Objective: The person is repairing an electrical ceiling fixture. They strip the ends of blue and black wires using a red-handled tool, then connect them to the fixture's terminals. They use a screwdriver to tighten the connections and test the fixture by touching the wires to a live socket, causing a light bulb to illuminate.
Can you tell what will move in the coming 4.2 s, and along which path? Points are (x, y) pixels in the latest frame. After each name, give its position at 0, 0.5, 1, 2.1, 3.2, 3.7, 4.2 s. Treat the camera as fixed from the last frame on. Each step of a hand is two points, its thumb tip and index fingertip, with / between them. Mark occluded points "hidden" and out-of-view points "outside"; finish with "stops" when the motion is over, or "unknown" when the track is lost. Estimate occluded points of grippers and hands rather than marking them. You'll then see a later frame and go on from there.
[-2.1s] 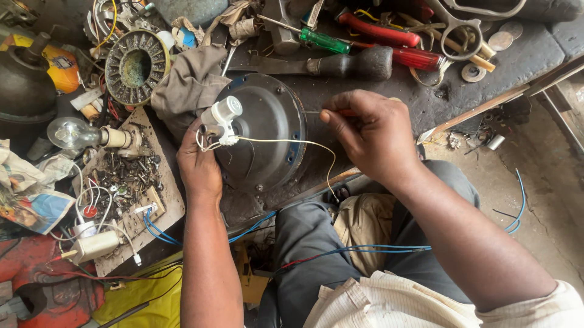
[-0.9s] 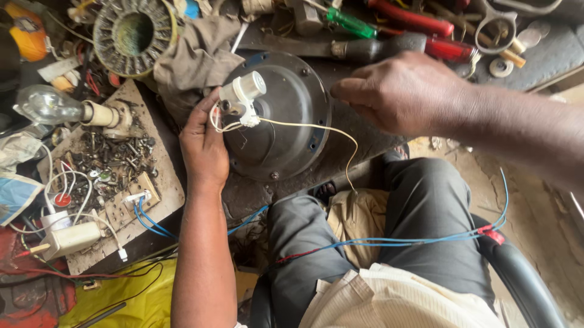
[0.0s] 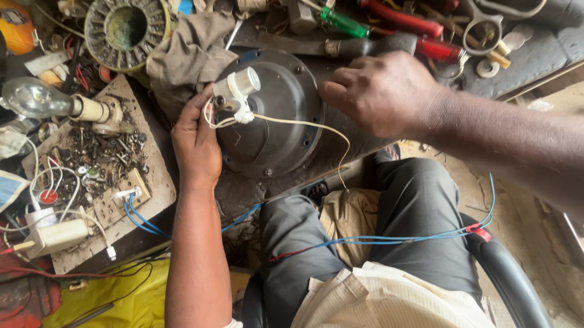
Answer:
round dark motor housing with white capacitor: (269, 114) (259, 105) (245, 101) (263, 93) (263, 98) (270, 85) (273, 83)
green-handled screwdriver: (338, 20) (338, 20) outside (345, 173) (338, 161) (416, 106) (400, 56)
left hand: (211, 105)/(214, 87) (198, 92)/(201, 75) (183, 87)/(188, 69) (198, 88)/(200, 69) (198, 94)/(202, 75) (206, 80)/(204, 62) (212, 81)/(203, 71)
right hand: (344, 105)/(337, 93) (344, 75)/(342, 65) outside (343, 181)/(339, 162) (343, 176)/(338, 158) (402, 114)/(408, 92) (389, 67)/(394, 45)

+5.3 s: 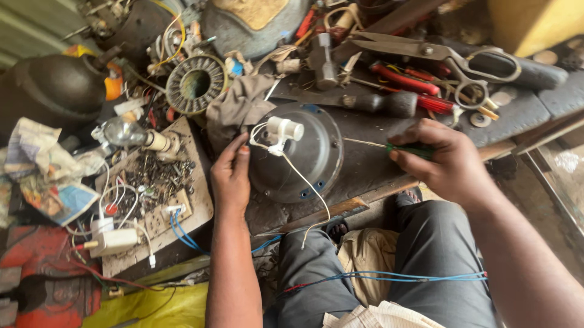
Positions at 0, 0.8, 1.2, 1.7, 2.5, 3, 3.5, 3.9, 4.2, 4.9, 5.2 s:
round dark motor housing with white capacitor: (296, 153) (283, 177) (289, 176) (289, 175) (286, 159) (305, 163) (285, 175) (263, 196) (277, 201) (273, 194) (271, 188)
green-handled screwdriver: (400, 149) (418, 157) (438, 146) (422, 119) (338, 126) (338, 126) (338, 126) (338, 126) (338, 126) hidden hidden
black-handled knife: (356, 101) (356, 101) (356, 101) (356, 101) (356, 101) (356, 101) (356, 101) (341, 116) (350, 128) (311, 166) (294, 131)
left hand: (247, 148)/(245, 136) (241, 167)/(240, 148) (247, 164)/(243, 153) (246, 161)/(243, 150) (236, 143)/(235, 133) (255, 153)/(254, 145) (236, 160)/(236, 149) (218, 175)/(217, 158) (249, 195)/(236, 167) (319, 205)/(319, 176) (319, 188)/(315, 170)
right hand: (395, 158)/(395, 144) (411, 173)/(407, 161) (411, 172)/(419, 138) (399, 134)/(407, 112) (328, 122)/(313, 112) (349, 149)/(336, 137) (351, 136)/(339, 116) (365, 166)/(354, 130) (331, 205)/(323, 174) unknown

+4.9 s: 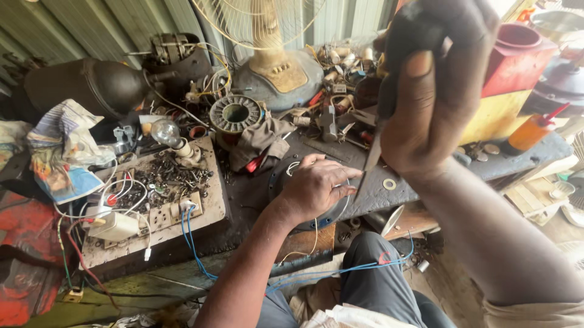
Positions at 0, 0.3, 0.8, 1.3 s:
black-handled knife: (378, 146) (370, 127) (365, 136) (370, 139)
right hand: (424, 61)/(429, 12) (393, 89)/(416, 35) (377, 84)/(407, 33) (387, 85)/(413, 41)

